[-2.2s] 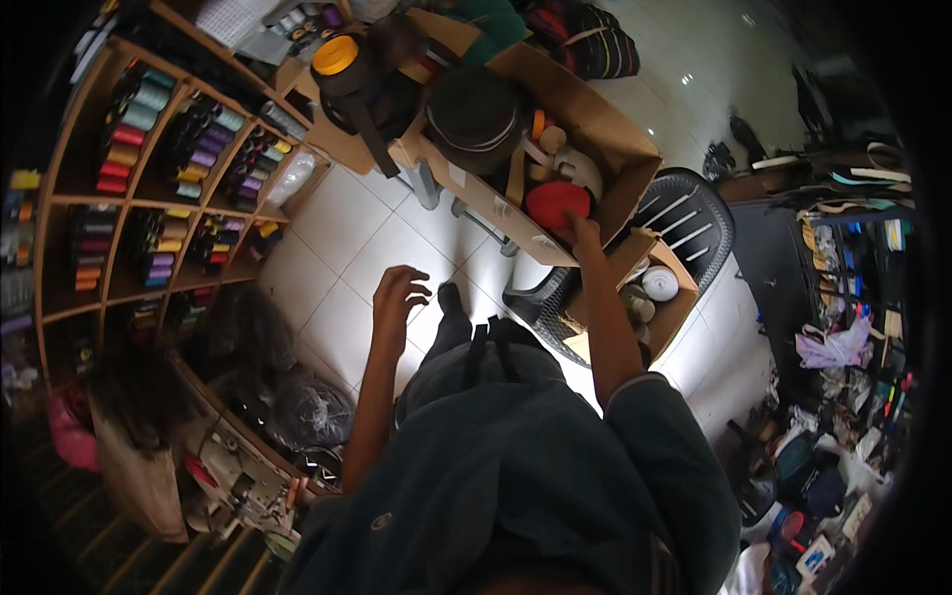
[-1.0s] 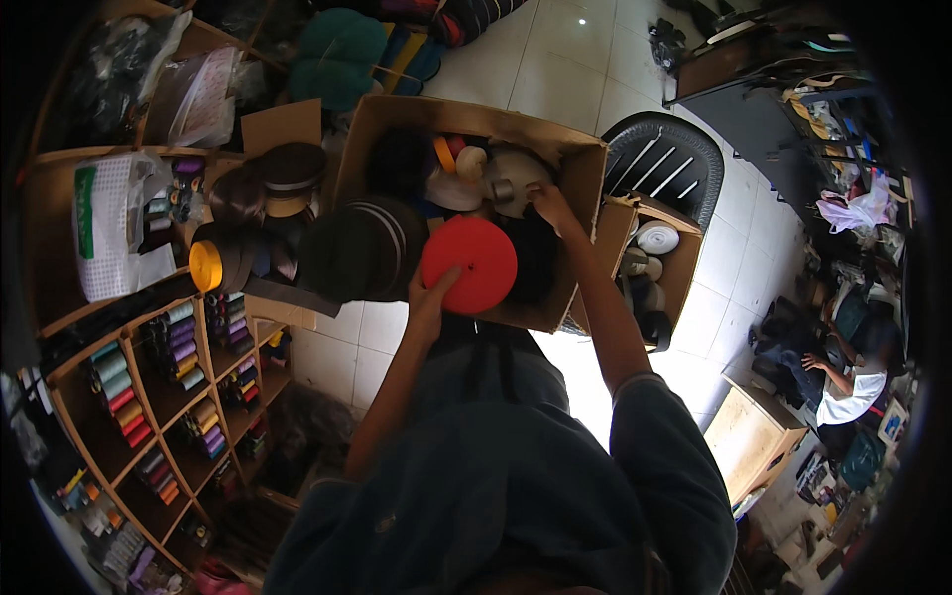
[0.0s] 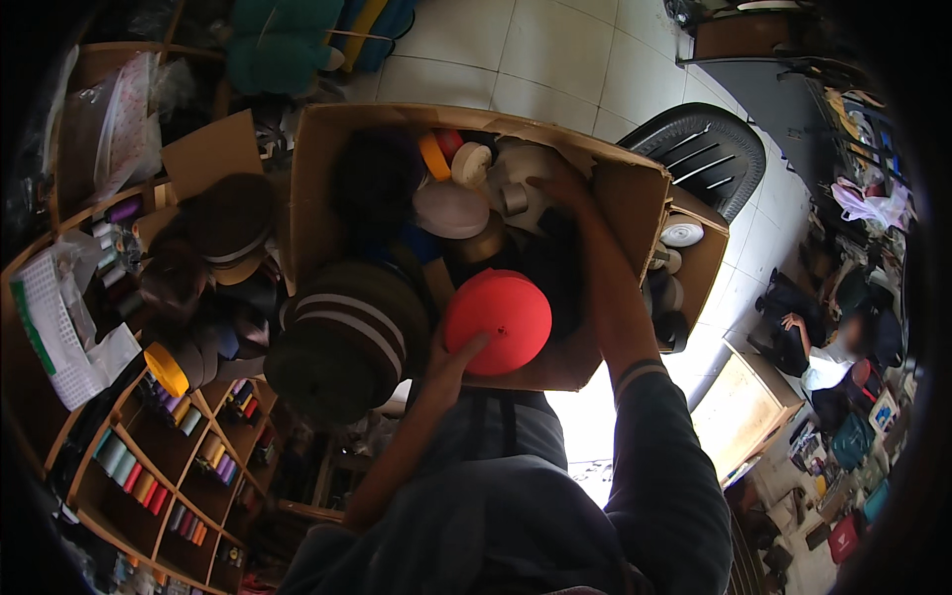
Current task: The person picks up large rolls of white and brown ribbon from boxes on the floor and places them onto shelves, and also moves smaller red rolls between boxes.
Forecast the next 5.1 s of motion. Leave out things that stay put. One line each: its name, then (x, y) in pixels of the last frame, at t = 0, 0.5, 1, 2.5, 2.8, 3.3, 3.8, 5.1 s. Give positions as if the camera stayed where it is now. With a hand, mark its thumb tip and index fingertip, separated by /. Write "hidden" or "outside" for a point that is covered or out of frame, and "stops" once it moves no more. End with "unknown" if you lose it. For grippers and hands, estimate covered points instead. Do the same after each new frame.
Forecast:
red ribbon roll: (498, 323) (497, 307) (490, 256) (491, 264) (496, 293) (502, 306) (498, 297) (489, 291)
white ribbon roll: (527, 183) (531, 184) (529, 178) (526, 190) (521, 202) (541, 262) (579, 344) (614, 370)
left hand: (484, 338)/(467, 306) (481, 321)/(464, 292) (484, 261)/(466, 242) (480, 272)/(464, 247) (482, 300)/(471, 276) (495, 311)/(487, 283) (496, 305)/(486, 275) (529, 286)/(533, 279)
right hand: (525, 184)/(544, 152) (526, 181)/(543, 148) (527, 188)/(548, 151) (543, 214)/(551, 187) (544, 226)/(553, 199) (550, 284)/(547, 258) (601, 373)/(619, 352) (619, 431)/(658, 416)

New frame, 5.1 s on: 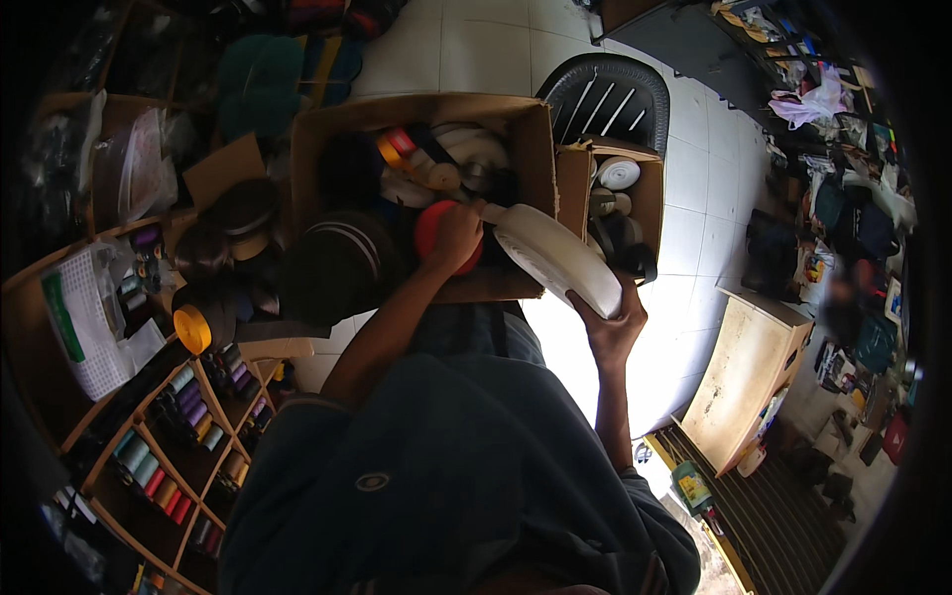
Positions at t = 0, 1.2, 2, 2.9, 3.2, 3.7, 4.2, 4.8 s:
white ribbon roll: (558, 259) (654, 215) (158, 238) (505, 223) (572, 221) (763, 249) (799, 289) (799, 323)
left hand: (477, 223)/(479, 216) (554, 255)/(531, 148) (56, 450)/(43, 328) (386, 231)/(359, 190) (471, 213)/(453, 183) (612, 279)/(596, 279) (480, 240)/(479, 225) (304, 176)/(287, 161)
right hand: (572, 296)/(603, 274) (707, 288)/(683, 235) (394, 274)/(384, 233) (627, 237)/(611, 204) (627, 251)/(653, 211) (803, 332)/(793, 299) (812, 344)/(811, 322) (805, 364)/(801, 347)

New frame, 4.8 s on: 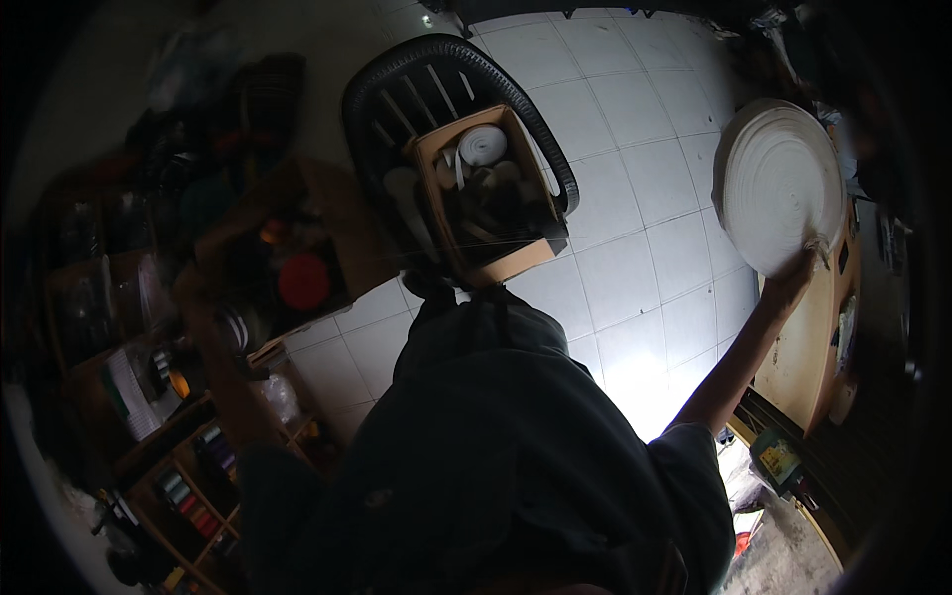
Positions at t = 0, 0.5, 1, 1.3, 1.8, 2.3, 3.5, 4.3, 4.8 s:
white ribbon roll: (781, 189) (747, 179) (638, 129) (607, 126) (548, 125) (493, 181) (479, 179) stops
loose white thread: (498, 242) (490, 289) (363, 271) (391, 315) (432, 289) (420, 314) (423, 280) (445, 290) (352, 420)
left hand: (206, 274)/(195, 269) (264, 348)/(258, 349) (175, 386)/(165, 377) (180, 469)/(187, 469) (232, 411)/(226, 394) (398, 352)/(403, 355) (419, 285)/(428, 273) (403, 327)/(409, 316) (342, 463)/(359, 457)
right hand: (815, 246)/(804, 224) (781, 231)/(779, 212) (694, 157)/(684, 140) (662, 144)/(651, 129) (604, 132)/(595, 119) (519, 179)/(528, 172) (429, 265)/(424, 267) (543, 220)/(535, 201) (564, 248)/(565, 243)

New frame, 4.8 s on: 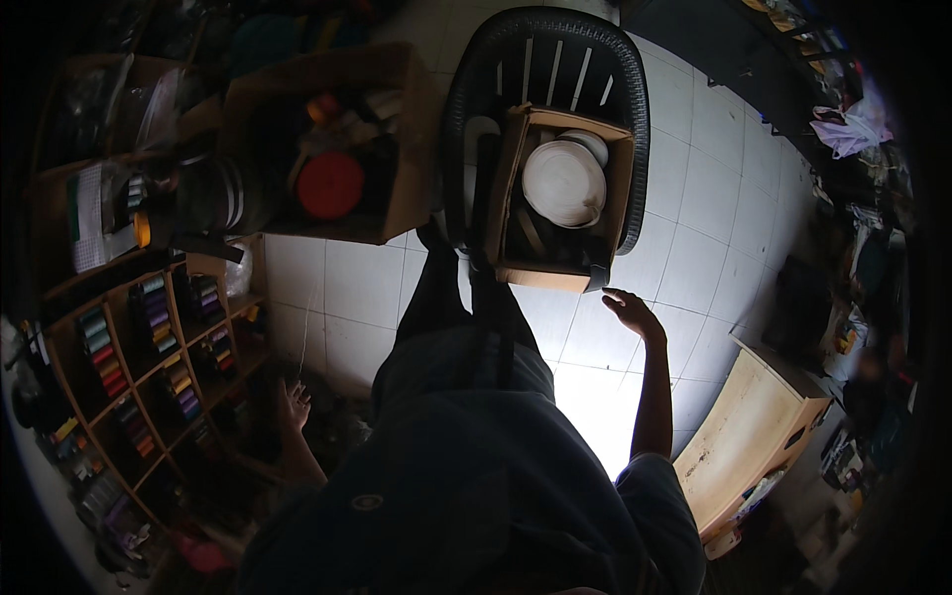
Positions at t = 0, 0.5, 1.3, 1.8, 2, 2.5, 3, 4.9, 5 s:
larger white ribbon roll with frayed tail: (382, 106) (382, 106) (382, 106) (382, 106) (382, 106) (389, 101) (386, 113) (219, 92) (214, 94)
left hand: (277, 381)/(296, 378) (281, 407)/(286, 404) (398, 183)/(408, 185) (393, 124)/(399, 109) (402, 120)/(410, 107) (433, 128)/(441, 124) (425, 129)/(433, 118) (222, 137)/(208, 88) (217, 139)/(203, 89)
right hand: (604, 298)/(605, 291) (587, 278)/(590, 270) (568, 244)/(584, 241) (394, 150)/(389, 131) (377, 132)/(376, 119) (372, 136)/(371, 123) (369, 149)/(366, 134) (333, 123)/(360, 87) (328, 121)/(357, 84)

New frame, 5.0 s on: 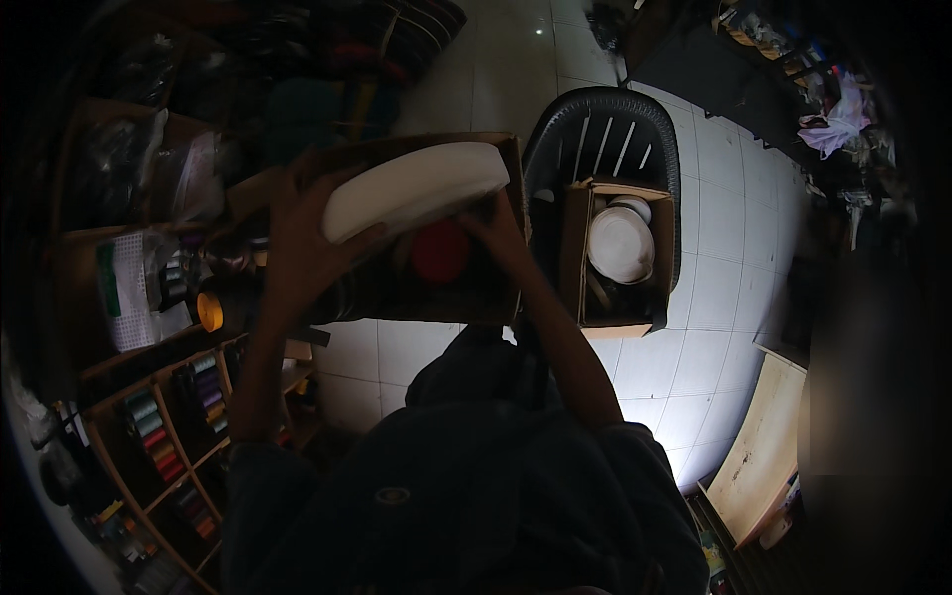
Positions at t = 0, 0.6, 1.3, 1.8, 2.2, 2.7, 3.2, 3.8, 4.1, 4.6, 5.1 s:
larger white ribbon roll with frayed tail: (415, 189) (453, 189) (769, 397) (852, 514) (818, 555) (812, 529) (828, 511) (883, 428) (895, 389) hidden hidden
left hand: (377, 231)/(350, 170) (320, 226)/(271, 163) (328, 505)/(270, 322) (749, 467)/(744, 290) (796, 530)/(839, 455) (821, 492)/(837, 453) (837, 476)/(856, 449) (884, 399)/(895, 375) unknown
right hand: (461, 213)/(480, 176) (564, 192)/(553, 153) (748, 308)/(754, 223) (826, 462)/(848, 409) (803, 523)/(819, 500) (809, 507)/(823, 499) (824, 485)/(844, 474) (874, 419)/(880, 404) (883, 393)/(882, 372) (887, 357)/(887, 338) (903, 323)/(901, 313)

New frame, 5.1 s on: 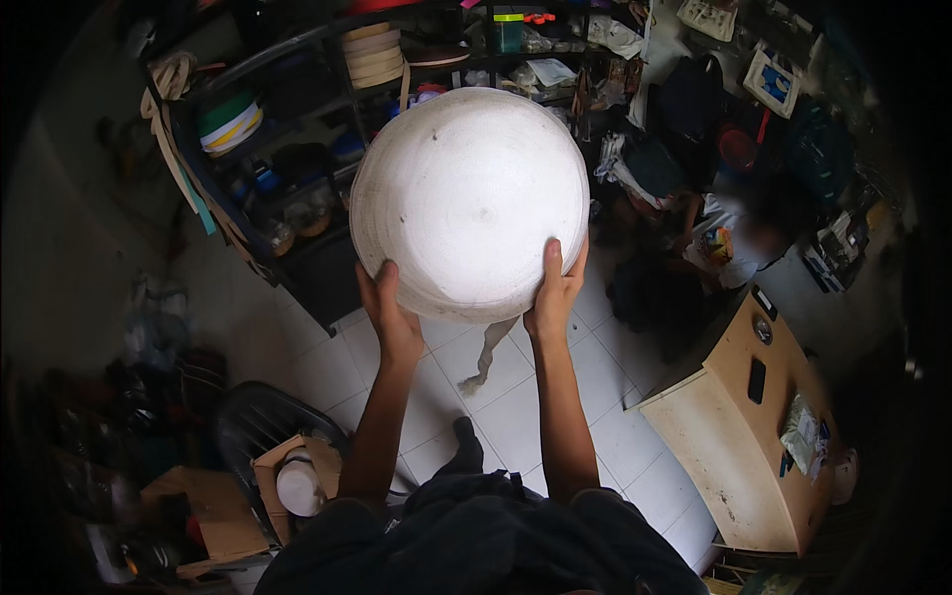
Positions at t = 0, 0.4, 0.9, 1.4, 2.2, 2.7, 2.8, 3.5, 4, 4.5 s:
larger white ribbon roll with frayed tail: (470, 205) (416, 161) (354, 107) (350, 86) (291, 44) (285, 42) (286, 39) (295, 32) stops
left hand: (380, 260)/(378, 240) (355, 149)/(357, 142) (302, 115)/(301, 120) (322, 112)/(314, 116) (280, 57)/(269, 61) (270, 47)/(267, 54) (269, 42)/(269, 49) (278, 38)/(267, 34) (275, 41)/(272, 35) (281, 38)/(280, 32)
right hand: (550, 240)/(571, 221) (483, 152)/(502, 127) (437, 121)/(423, 127) (391, 95)/(400, 94) (320, 34)/(327, 35) (314, 24)/(331, 23) (307, 28)/(327, 24) (290, 36)/(321, 20) (336, 27)/(342, 23) (361, 13)/(359, 10)

